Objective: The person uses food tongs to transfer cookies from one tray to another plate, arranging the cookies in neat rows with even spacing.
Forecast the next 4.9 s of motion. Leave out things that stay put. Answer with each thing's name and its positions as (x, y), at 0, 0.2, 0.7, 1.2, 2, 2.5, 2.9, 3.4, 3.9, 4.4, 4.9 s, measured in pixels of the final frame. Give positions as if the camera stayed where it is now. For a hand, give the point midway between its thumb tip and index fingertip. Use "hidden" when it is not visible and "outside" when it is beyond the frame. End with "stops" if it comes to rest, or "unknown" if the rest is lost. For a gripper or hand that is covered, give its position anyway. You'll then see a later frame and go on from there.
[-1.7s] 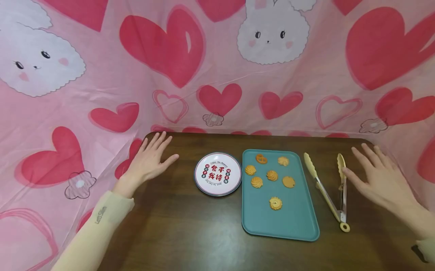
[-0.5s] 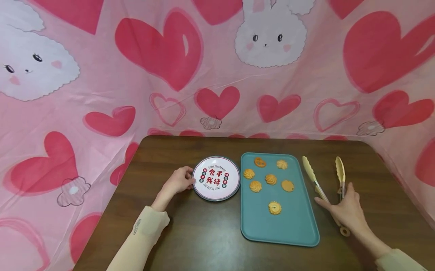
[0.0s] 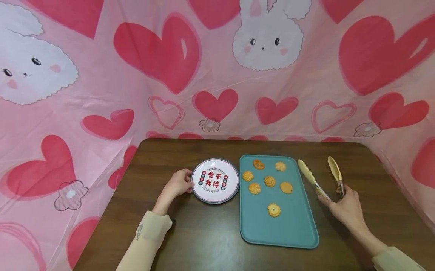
metal tongs with yellow tips: (329, 191) (331, 190) (327, 180) (314, 172) (305, 177) stops
right hand: (333, 193) (336, 191) (329, 184) (318, 175) (310, 179) (309, 179) stops

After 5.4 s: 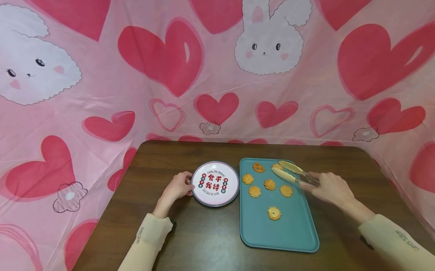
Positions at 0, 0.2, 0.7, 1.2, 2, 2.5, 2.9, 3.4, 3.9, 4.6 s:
metal tongs with yellow tips: (302, 179) (302, 179) (303, 179) (301, 175) (262, 167) (239, 170) (233, 173) (231, 173) (231, 174) (250, 167)
pale golden fluted cookie: (278, 168) (278, 168) (278, 168) (275, 165) (239, 160) (218, 164) (213, 168) stops
right hand: (307, 181) (307, 181) (307, 181) (306, 178) (268, 171) (243, 174) (237, 176) (235, 177) (235, 177) (255, 171)

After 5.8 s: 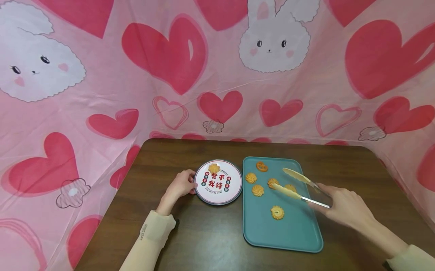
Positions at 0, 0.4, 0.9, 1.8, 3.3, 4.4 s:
metal tongs with yellow tips: (308, 191) (312, 198) (315, 201) (315, 200) (286, 172) (246, 171)
round golden cookie: (290, 190) (290, 190) (290, 190) (290, 189) (262, 165) (228, 167)
right hand: (314, 195) (319, 202) (322, 206) (322, 207) (291, 176) (251, 175)

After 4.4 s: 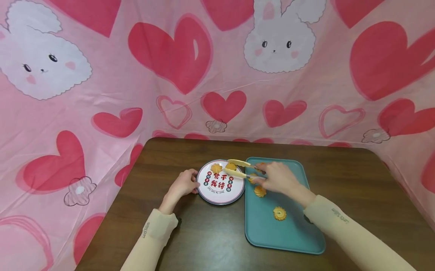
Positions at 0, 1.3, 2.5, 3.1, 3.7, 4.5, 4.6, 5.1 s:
metal tongs with yellow tips: (249, 171) (248, 172) (258, 165) (283, 170) (298, 188) (300, 193) stops
right hand: (254, 175) (252, 176) (264, 169) (288, 174) (305, 192) (306, 198) stops

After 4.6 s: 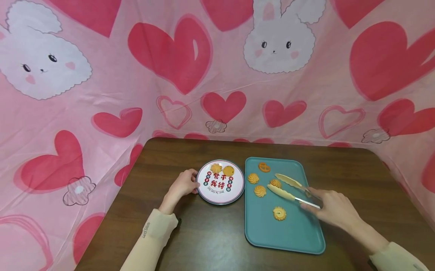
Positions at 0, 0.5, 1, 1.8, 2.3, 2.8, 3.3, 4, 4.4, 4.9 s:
metal tongs with yellow tips: (299, 193) (300, 194) (301, 193) (270, 174) (251, 172) (236, 173) (230, 177) (227, 179) stops
golden swirl cookie: (275, 184) (276, 183) (276, 181) (246, 167) (230, 167) (216, 170) (209, 174) (206, 176) stops
right hand: (306, 198) (307, 199) (307, 196) (276, 177) (256, 176) (241, 177) (233, 181) (229, 183) stops

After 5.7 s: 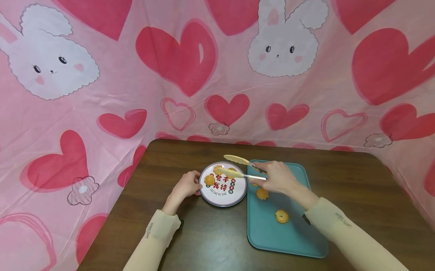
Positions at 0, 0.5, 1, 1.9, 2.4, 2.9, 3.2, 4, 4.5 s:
metal tongs with yellow tips: (247, 170) (273, 168) (284, 174) (287, 178) (288, 178) (288, 178) (288, 178) (287, 177) (282, 173)
right hand: (252, 174) (277, 171) (289, 178) (294, 182) (293, 182) (294, 182) (293, 182) (294, 182) (287, 177)

